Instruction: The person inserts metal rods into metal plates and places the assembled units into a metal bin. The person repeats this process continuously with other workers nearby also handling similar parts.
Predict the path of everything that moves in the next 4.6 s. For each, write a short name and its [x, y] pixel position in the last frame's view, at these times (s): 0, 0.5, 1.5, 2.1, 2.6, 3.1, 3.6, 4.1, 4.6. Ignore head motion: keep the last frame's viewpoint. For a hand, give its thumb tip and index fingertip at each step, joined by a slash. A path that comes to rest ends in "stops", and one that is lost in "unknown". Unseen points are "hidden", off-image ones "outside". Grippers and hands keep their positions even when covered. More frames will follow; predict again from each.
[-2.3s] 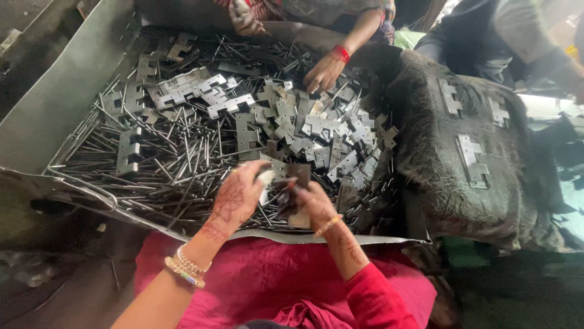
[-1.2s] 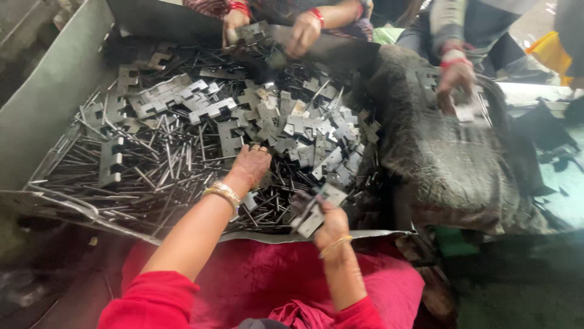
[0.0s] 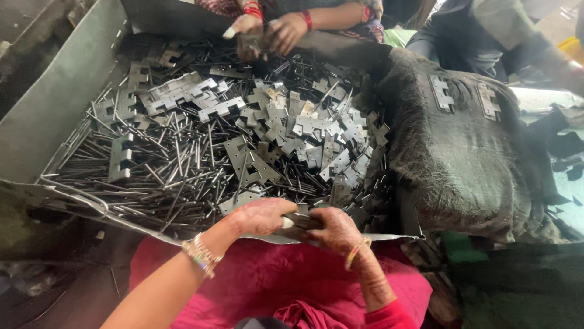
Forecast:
notched metal hinge plate: [301, 222] [451, 148] [461, 151] [461, 151] [461, 151] [461, 151] [461, 151] [461, 151] hidden
notched metal hinge plate: hidden hidden [313, 147] [292, 195] [276, 187] [379, 137] [494, 142] [483, 147] [483, 147]
notched metal hinge plate: hidden hidden hidden hidden hidden hidden [253, 154] [294, 214] [275, 163]
left hand: [285, 223]/[287, 218] [234, 144]/[233, 147] [242, 162]/[238, 161] [282, 167]/[281, 165] [268, 202]/[269, 195] [206, 119]/[208, 117] [225, 178]/[232, 164] [293, 207]/[298, 199] [232, 161]/[233, 157]
right hand: [307, 232]/[306, 214] [454, 159]/[480, 164] [329, 158]/[332, 162] [301, 182]/[289, 180] [300, 173]/[310, 161] [383, 163]/[391, 155] [491, 152]/[508, 157] [312, 197]/[310, 202] [290, 169]/[284, 164]

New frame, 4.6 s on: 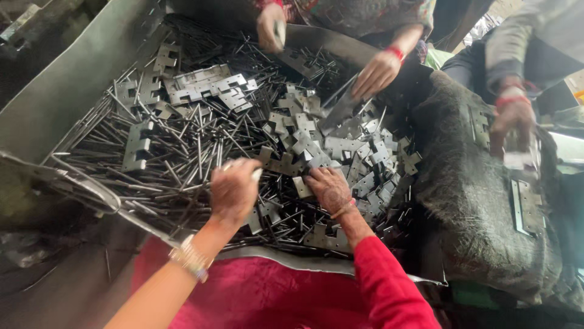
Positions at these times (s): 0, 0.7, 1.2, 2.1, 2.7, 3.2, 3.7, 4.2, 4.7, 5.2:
notched metal hinge plate: [305, 186] [327, 228] [274, 224] [494, 192] [512, 215] hidden hidden hidden hidden hidden
notched metal hinge plate: hidden hidden hidden hidden [296, 225] [332, 179] [354, 217] [312, 225] [318, 233] [501, 195]
left hand: [257, 172]/[257, 167] [276, 171]/[278, 164] [274, 222]/[275, 211] unknown
right hand: [312, 187]/[306, 180] [324, 204]/[311, 199] [301, 198]/[304, 186] [488, 202]/[514, 208] [306, 205]/[294, 202] [333, 182]/[334, 190] [361, 200]/[354, 196] [310, 211]/[301, 205] [328, 237]/[329, 226] [483, 201]/[506, 204]

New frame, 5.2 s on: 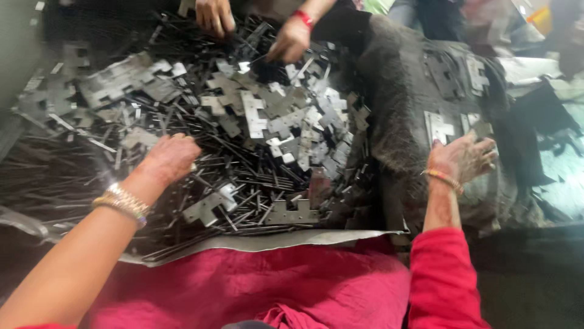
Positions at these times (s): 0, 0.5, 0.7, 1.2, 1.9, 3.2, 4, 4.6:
notched metal hinge plate: [440, 130] [432, 141] [432, 141] [432, 141] [432, 141] hidden hidden hidden
notched metal hinge plate: hidden hidden hidden [218, 147] [271, 210] [398, 147] hidden hidden
bent metal rod rake: [5, 219] [5, 219] [5, 219] [5, 219] [5, 219] [5, 219] [5, 219] [199, 151]
left hand: [188, 156]/[190, 156] [223, 160]/[213, 134] [177, 154]/[167, 136] [191, 178]/[190, 174] [219, 193]/[223, 184] [177, 192]/[149, 167] [43, 222]/[45, 229] [131, 229]/[124, 207]
right hand: [430, 140]/[451, 138] [201, 173]/[202, 161] [246, 143]/[242, 134] [234, 142]/[234, 143] [275, 191]/[262, 186] [404, 169]/[410, 163] [156, 256]/[133, 248] [187, 185]/[185, 169]

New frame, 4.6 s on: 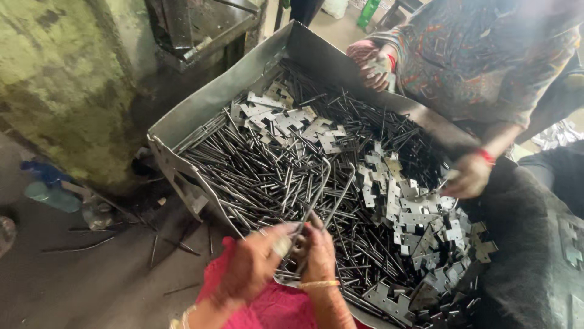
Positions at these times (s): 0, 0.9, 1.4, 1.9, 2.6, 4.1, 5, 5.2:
bent metal rod rake: [324, 201] [283, 95] [276, 106] [352, 188] [274, 130] [336, 194] [191, 180] [191, 180]
left hand: [277, 237]/[280, 218] [209, 174]/[174, 151] [201, 179]/[176, 145] [201, 181]/[173, 155] [205, 181]/[181, 153] [201, 174]/[178, 153] [181, 204]/[174, 189] [228, 212]/[221, 195]
right hand: [308, 224]/[307, 209] [295, 107]/[299, 92] [284, 115]/[286, 102] [380, 203]/[369, 176] [294, 150]/[287, 130] [368, 220]/[357, 195] [272, 200]/[288, 184] [285, 213]/[295, 195]

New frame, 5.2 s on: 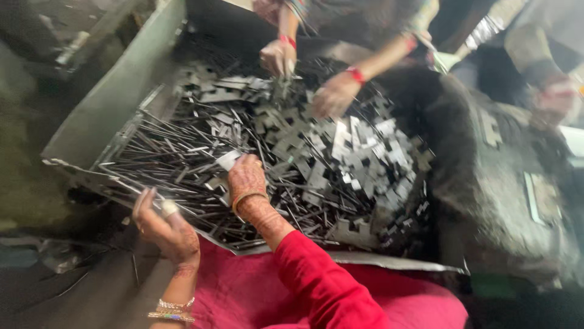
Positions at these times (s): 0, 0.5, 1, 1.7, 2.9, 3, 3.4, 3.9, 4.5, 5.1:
notched metal hinge plate: [230, 161] [348, 218] [379, 188] [440, 260] [343, 243] [378, 226] [523, 176] [529, 189] hidden hidden
notched metal hinge plate: hidden hidden hidden [359, 221] [338, 236] [375, 222] [526, 177] [533, 191] hidden hidden
notched metal hinge plate: hidden hidden hidden hidden hidden hidden hidden [326, 238] [361, 215] [408, 244]
thin metal rod: hidden hidden hidden hidden hidden hidden hidden hidden [353, 230] [403, 242]
left hand: [171, 203]/[158, 189] [292, 223]/[294, 212] [320, 219]/[322, 208] [319, 209]/[318, 204] [295, 230]/[298, 227] [256, 215]/[248, 207] [267, 183]/[261, 174] [298, 267]/[314, 253] [343, 196]/[344, 188] [321, 239]/[336, 224]
right hand: [240, 186]/[244, 166] [320, 204]/[328, 193] [361, 189]/[359, 188] [416, 242]/[405, 237] [342, 256]/[343, 242] [368, 235]/[370, 223] [490, 177]/[502, 183] [321, 227]/[304, 226] [358, 207]/[345, 203] [397, 231]/[390, 222]

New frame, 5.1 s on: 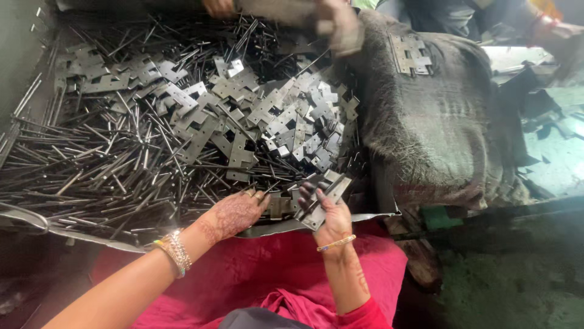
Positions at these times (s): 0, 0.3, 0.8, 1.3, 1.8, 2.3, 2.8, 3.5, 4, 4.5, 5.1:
notched metal hinge plate: [324, 199] [310, 207] [295, 188] [321, 169] [430, 121] [430, 121] [430, 121] [430, 121] hidden hidden hidden
notched metal hinge plate: hidden hidden hidden hidden hidden [318, 153] [276, 166] [316, 193] [291, 191] [272, 183] [404, 125]
notched metal hinge plate: hidden hidden hidden hidden hidden hidden hidden [243, 178] [251, 154] [266, 190] [401, 129]
thin metal rod: [320, 198] [305, 204] [281, 186] [356, 152] [421, 122] [421, 122] [421, 122] hidden hidden hidden hidden
left hand: [252, 210]/[267, 192] [252, 185]/[252, 183] [283, 203]/[274, 187] [278, 160]/[266, 151] [239, 143]/[242, 129] [211, 201]/[220, 180] [206, 204]/[214, 184] [233, 178]/[235, 168] [247, 151]/[245, 148] [259, 199]/[259, 191] [187, 134]/[185, 137]
right hand: [323, 187]/[317, 179] [310, 193]/[307, 182] [293, 187]/[291, 179] [339, 181]/[336, 177] [371, 135]/[367, 149] [304, 161]/[301, 151] [272, 165]/[274, 166] [319, 176]/[313, 171] [293, 175]/[287, 171] [282, 174]/[275, 168] [409, 133]/[414, 129]

